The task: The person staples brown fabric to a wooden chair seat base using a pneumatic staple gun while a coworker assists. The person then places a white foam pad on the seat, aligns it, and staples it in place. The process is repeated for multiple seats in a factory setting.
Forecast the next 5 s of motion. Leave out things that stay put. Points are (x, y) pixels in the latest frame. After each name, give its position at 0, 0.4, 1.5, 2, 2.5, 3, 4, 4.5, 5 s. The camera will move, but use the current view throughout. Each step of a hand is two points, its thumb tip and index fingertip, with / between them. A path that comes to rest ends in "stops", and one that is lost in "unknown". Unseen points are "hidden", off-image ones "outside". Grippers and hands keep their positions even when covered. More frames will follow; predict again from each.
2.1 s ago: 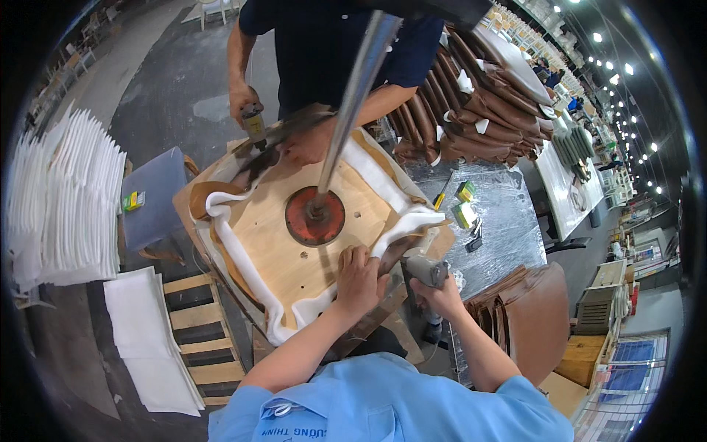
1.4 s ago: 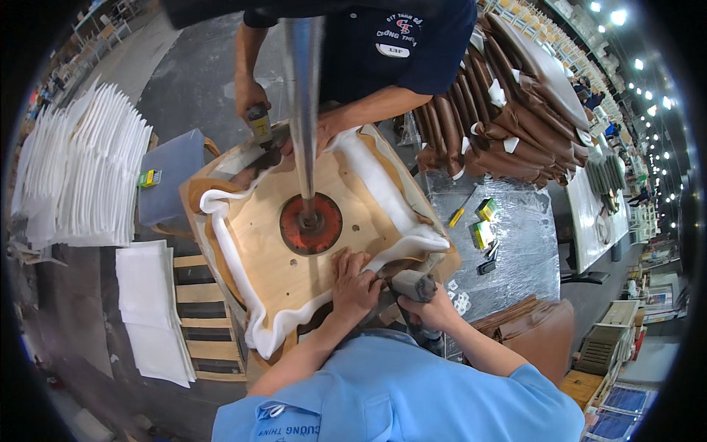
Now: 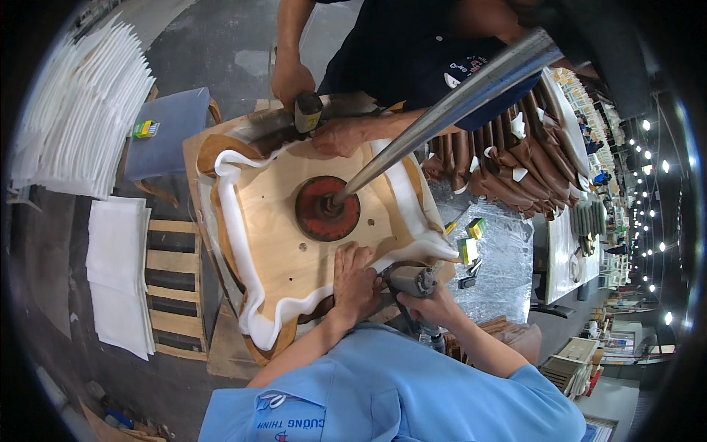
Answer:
grey pneumatic staple gun: (412, 283) (406, 280) (403, 282) (405, 291) (395, 290) (397, 285) (393, 287) (390, 297) (389, 292)
left hand: (377, 282)/(374, 277) (379, 284)/(373, 280) (367, 296)/(359, 287) (369, 287)/(365, 283) (366, 290)/(362, 283) (362, 294)/(358, 286) (358, 294)/(350, 290) (359, 290)/(354, 288) (354, 293)/(349, 289)
right hand: (399, 296)/(401, 286) (394, 295)/(398, 281) (387, 297)/(393, 285) (390, 303)/(395, 292) (380, 301)/(388, 290) (381, 297)/(389, 285) (376, 299)/(384, 289) (375, 311)/(379, 296) (374, 307)/(380, 289)

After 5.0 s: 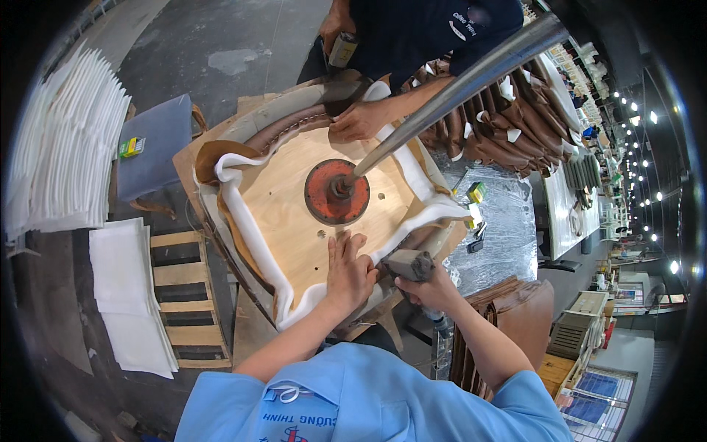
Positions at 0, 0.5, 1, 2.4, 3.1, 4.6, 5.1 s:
grey pneumatic staple gun: (409, 266) (405, 276) (405, 282) (395, 299) (439, 290) (405, 216) (416, 225)
left hand: (374, 273)/(368, 270) (374, 275)/(370, 271) (367, 274)/(364, 274) (317, 267)/(318, 255) (295, 297)/(276, 281) (313, 307)/(329, 314) (321, 284)/(343, 302)
right hand: (397, 283)/(399, 265) (392, 291)/(395, 266) (391, 298)/(393, 274) (378, 307)/(392, 278) (419, 299)/(437, 270) (402, 232)/(393, 192) (398, 272)/(391, 260)

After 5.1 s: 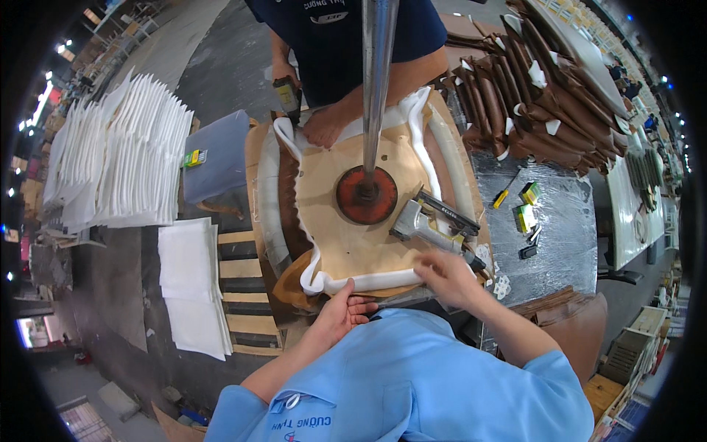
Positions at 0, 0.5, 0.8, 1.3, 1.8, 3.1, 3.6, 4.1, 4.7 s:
grey pneumatic staple gun: (431, 224) (431, 224) (431, 224) (431, 224) (431, 224) (431, 224) (430, 217) (444, 206) (465, 293)
left hand: (349, 278)/(370, 297) (366, 278)/(380, 291) (363, 278)/(379, 293) (378, 277)/(390, 297) (385, 282)/(392, 307) (355, 287)/(363, 308) (407, 309)/(408, 292) (422, 275)/(416, 271) (427, 277)/(424, 272)
right hand: (416, 271)/(414, 259) (405, 269)/(384, 296) (400, 266)/(389, 294) (393, 278)/(393, 301) (401, 279)/(400, 306) (422, 273)/(425, 300) (423, 240)/(434, 222) (435, 225)/(445, 202) (447, 302)/(454, 288)

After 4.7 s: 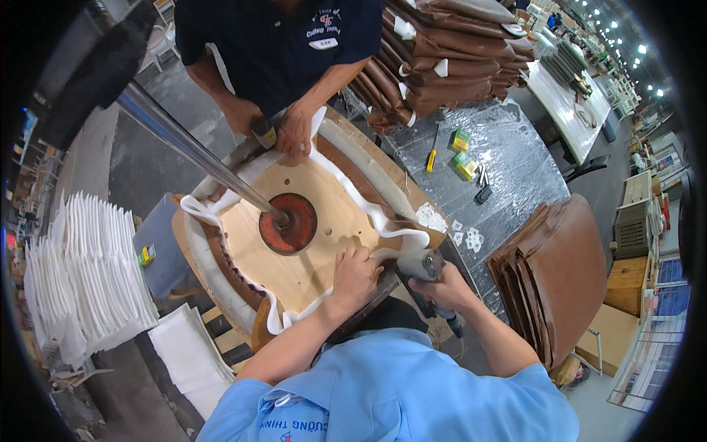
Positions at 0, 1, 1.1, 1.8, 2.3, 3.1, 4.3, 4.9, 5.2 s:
grey pneumatic staple gun: (420, 267) (399, 253) (397, 252) (394, 246) (394, 244) (390, 242) (384, 249) (383, 249) (390, 272)
left hand: (381, 270)/(377, 266) (382, 266)/(375, 262) (381, 267)/(374, 262) (379, 258)/(374, 255) (380, 262)/(371, 256) (373, 256)/(368, 255) (367, 254)/(363, 250) (363, 251)/(360, 251) (336, 290)/(333, 290)
right hand: (409, 285)/(411, 268) (394, 270)/(401, 267) (393, 270)/(401, 267) (389, 262)/(397, 258) (389, 260)/(399, 258) (388, 257)/(395, 256) (382, 266)/(393, 263) (379, 267)/(388, 259) (388, 292)/(385, 260)

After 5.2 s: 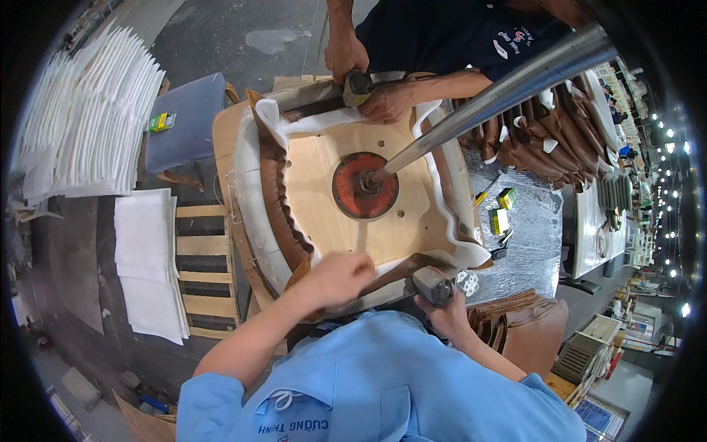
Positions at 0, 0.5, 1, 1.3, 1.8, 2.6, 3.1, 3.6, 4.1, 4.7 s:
grey pneumatic staple gun: (432, 286) (426, 285) (429, 286) (420, 295) (399, 285) (398, 287) (444, 279) (440, 265) stops
left hand: (377, 276)/(368, 272) (372, 282)/(365, 277) (363, 283)/(357, 279) (366, 278)/(359, 277) (368, 273)/(361, 273) (367, 270)/(362, 264) (408, 266)/(400, 255) (412, 256)/(405, 255) (412, 255)/(408, 253) (409, 260)/(402, 255)
right hand: (416, 300)/(426, 270) (411, 295)/(429, 266) (413, 295)/(431, 268) (402, 306)/(410, 289) (379, 295)/(387, 294) (381, 296)/(390, 285) (426, 286)/(431, 283) (426, 276)/(430, 273) (425, 272)/(429, 269) (425, 275)/(430, 267)

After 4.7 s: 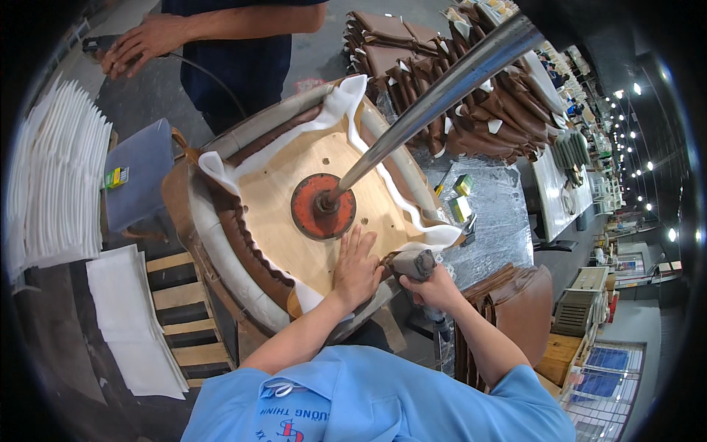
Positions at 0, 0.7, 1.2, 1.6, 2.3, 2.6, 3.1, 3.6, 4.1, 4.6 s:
grey pneumatic staple gun: (412, 265) (407, 262) (400, 266) (400, 273) (396, 275) (393, 275) (387, 279) (398, 290) (383, 286) (396, 300)
left hand: (382, 270)/(374, 266) (376, 272)/(369, 269) (375, 274)/(367, 271) (372, 274)/(365, 272) (367, 276)/(360, 266) (362, 281)/(356, 275) (353, 275)/(355, 271) (359, 279)/(356, 275) (354, 278)/(355, 272) (320, 315)/(327, 305)
right hand: (400, 280)/(403, 272) (395, 278)/(397, 268) (389, 280)/(392, 271) (389, 288)/(391, 279) (384, 291)/(386, 281) (380, 288)/(384, 276) (376, 295)/(380, 281) (384, 304)/(387, 294) (371, 300)/(376, 296) (381, 311)/(386, 308)

